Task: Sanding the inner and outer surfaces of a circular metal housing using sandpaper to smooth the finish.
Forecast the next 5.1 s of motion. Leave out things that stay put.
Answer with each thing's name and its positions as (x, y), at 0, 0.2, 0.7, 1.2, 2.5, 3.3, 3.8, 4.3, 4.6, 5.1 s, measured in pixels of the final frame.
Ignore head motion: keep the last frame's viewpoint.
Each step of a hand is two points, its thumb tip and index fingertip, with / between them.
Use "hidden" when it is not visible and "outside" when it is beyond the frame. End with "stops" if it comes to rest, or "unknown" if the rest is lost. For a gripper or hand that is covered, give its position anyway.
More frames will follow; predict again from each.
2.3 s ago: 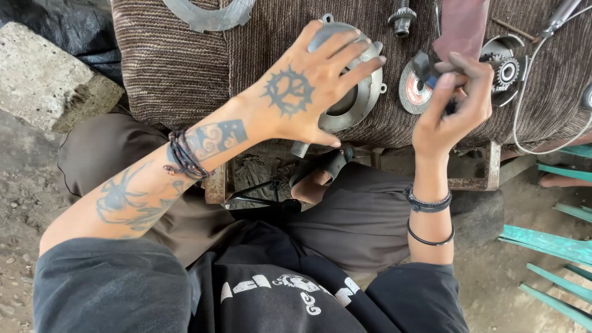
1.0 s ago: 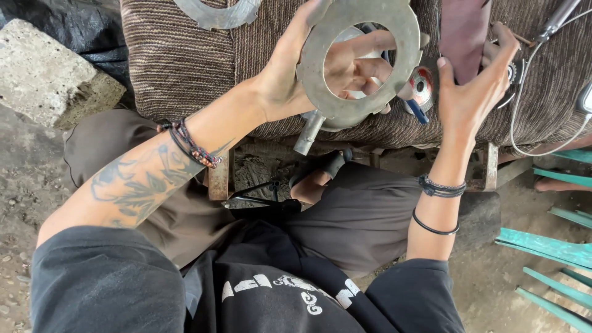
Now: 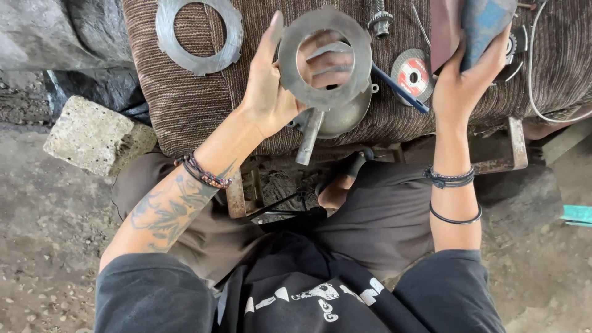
tabbed steel clutch plate ring: (325, 59) (324, 56) (334, 89) (329, 87) stops
maroon sandpaper sheet: (467, 30) (461, 31) (455, 35) (464, 42) (441, 170) (376, 169) (374, 180) (348, 204) (348, 206) (407, 168)
left hand: (277, 17)/(340, 38) (283, 24)/(345, 36) (355, 137)/(350, 52) (367, 133)/(355, 40) (395, 196)/(418, 140) (369, 152)/(348, 123) (360, 135)/(393, 112) (352, 156)/(382, 160) (366, 169)/(386, 171) (350, 88)/(356, 84)
right hand: (466, 36)/(511, 11) (471, 34)/(473, 32) (461, 31)/(470, 24) (488, 32)/(489, 25) (391, 182)/(436, 149) (382, 204)/(387, 124) (383, 175)/(425, 113) (334, 203)/(400, 148) (340, 195)/(357, 145) (405, 154)/(451, 128)

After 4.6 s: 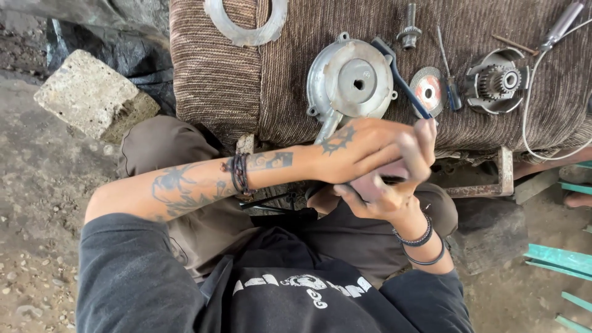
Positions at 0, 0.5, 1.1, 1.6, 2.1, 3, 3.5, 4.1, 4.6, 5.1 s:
maroon sandpaper sheet: (381, 179) (439, 151) (382, 137) (368, 142) (367, 141) (375, 130) (375, 139) (392, 118) (386, 129) (378, 144)
left hand: (407, 144)/(416, 156) (396, 73)/(405, 67) (364, 61)/(363, 43) (354, 44)/(364, 37) (355, 43)/(366, 31) (359, 40)/(368, 32) stops
right hand: (353, 185)/(381, 136) (429, 148)/(479, 127) (359, 125)/(366, 97) (367, 122)/(365, 124) (365, 125)/(363, 126) (374, 117)/(364, 111) (369, 117)/(371, 122) (382, 109)/(380, 114) (381, 112)/(379, 113) (382, 121)/(371, 112)

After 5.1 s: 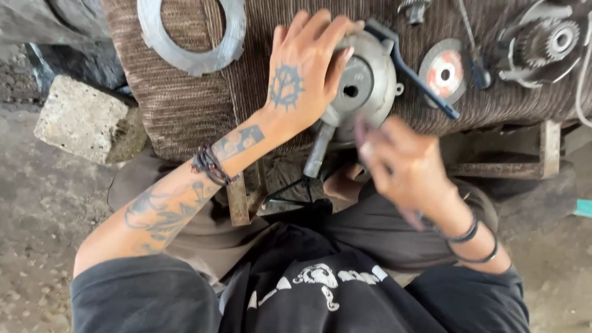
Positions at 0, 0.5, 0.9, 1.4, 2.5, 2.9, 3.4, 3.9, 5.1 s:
maroon sandpaper sheet: (379, 162) (380, 160) (382, 156) (379, 164) (385, 141) (388, 141) (398, 136) stops
left hand: (346, 44)/(356, 31) (348, 45)/(359, 32) (347, 49)/(358, 35) (348, 49)/(360, 35) (354, 47)/(349, 36) stops
right hand: (383, 134)/(369, 124) (372, 139)/(376, 140) (378, 135)/(378, 135) (374, 135)/(367, 134) (374, 128)/(376, 126) (370, 130)/(366, 129) (376, 127)/(376, 129) (381, 124)/(383, 132) (387, 120)/(382, 119)

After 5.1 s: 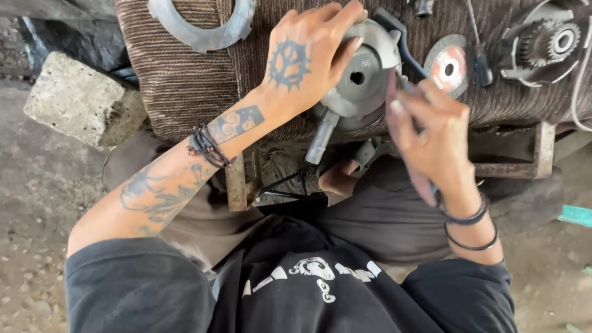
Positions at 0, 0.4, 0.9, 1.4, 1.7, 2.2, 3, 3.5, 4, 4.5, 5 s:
maroon sandpaper sheet: (403, 125) (386, 140) (399, 122) (406, 112) (392, 119) (397, 109) (382, 124) (387, 133) (384, 136) (386, 131) (384, 128)
left hand: (362, 32)/(358, 26) (360, 30)/(357, 24) (353, 32)/(347, 18) (360, 32)/(338, 5) (360, 33)/(344, 3) (360, 35)/(340, 18) (358, 33)/(346, 11) (359, 36)/(349, 6) (357, 36)/(346, 9) (360, 35)/(344, 16) (360, 35)/(347, 11)
right hand: (391, 110)/(386, 108) (377, 115)/(370, 110) (375, 118)/(392, 96) (390, 122)/(390, 90) (357, 140)/(375, 99) (376, 110)/(373, 99) (366, 114)/(366, 100) (370, 123)/(371, 111) (371, 126)/(370, 114) (372, 120)/(370, 106) (369, 117)/(368, 103)

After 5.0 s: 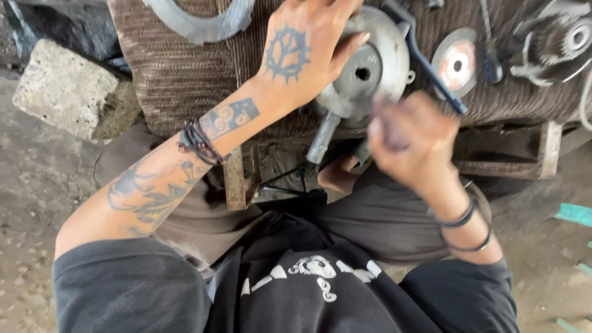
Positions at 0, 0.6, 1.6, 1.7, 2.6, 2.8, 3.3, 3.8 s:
maroon sandpaper sheet: (393, 128) (375, 143) (396, 136) (399, 129) (385, 140) (381, 137) (406, 114) (410, 106)
right hand: (377, 116)/(377, 101) (362, 129)/(361, 116) (372, 131)/(372, 118) (380, 122)/(382, 112) (370, 127)/(370, 114) (377, 119)/(371, 109) (384, 109)/(386, 99) (387, 98)/(385, 84)

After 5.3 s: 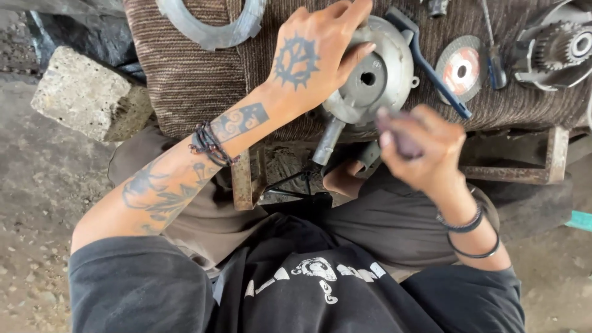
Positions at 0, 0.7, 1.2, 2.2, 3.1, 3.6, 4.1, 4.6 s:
maroon sandpaper sheet: (402, 139) (453, 110) (416, 117) (417, 114) (384, 140) (387, 136) (395, 134) (387, 138)
left hand: (373, 41)/(361, 16) (360, 35)/(328, 28) (363, 44)/(367, 14) (367, 40)/(342, 32) (365, 40)/(328, 57) (361, 40)/(321, 57) (346, 36)/(381, 10) (353, 38)/(381, 24)
right hand: (385, 128)/(385, 117) (438, 97)/(436, 86) (389, 116)/(387, 102) (392, 113)/(383, 102) (379, 125)/(372, 113) (382, 121)/(376, 110) (386, 119)/(380, 106) (381, 122)/(371, 111)

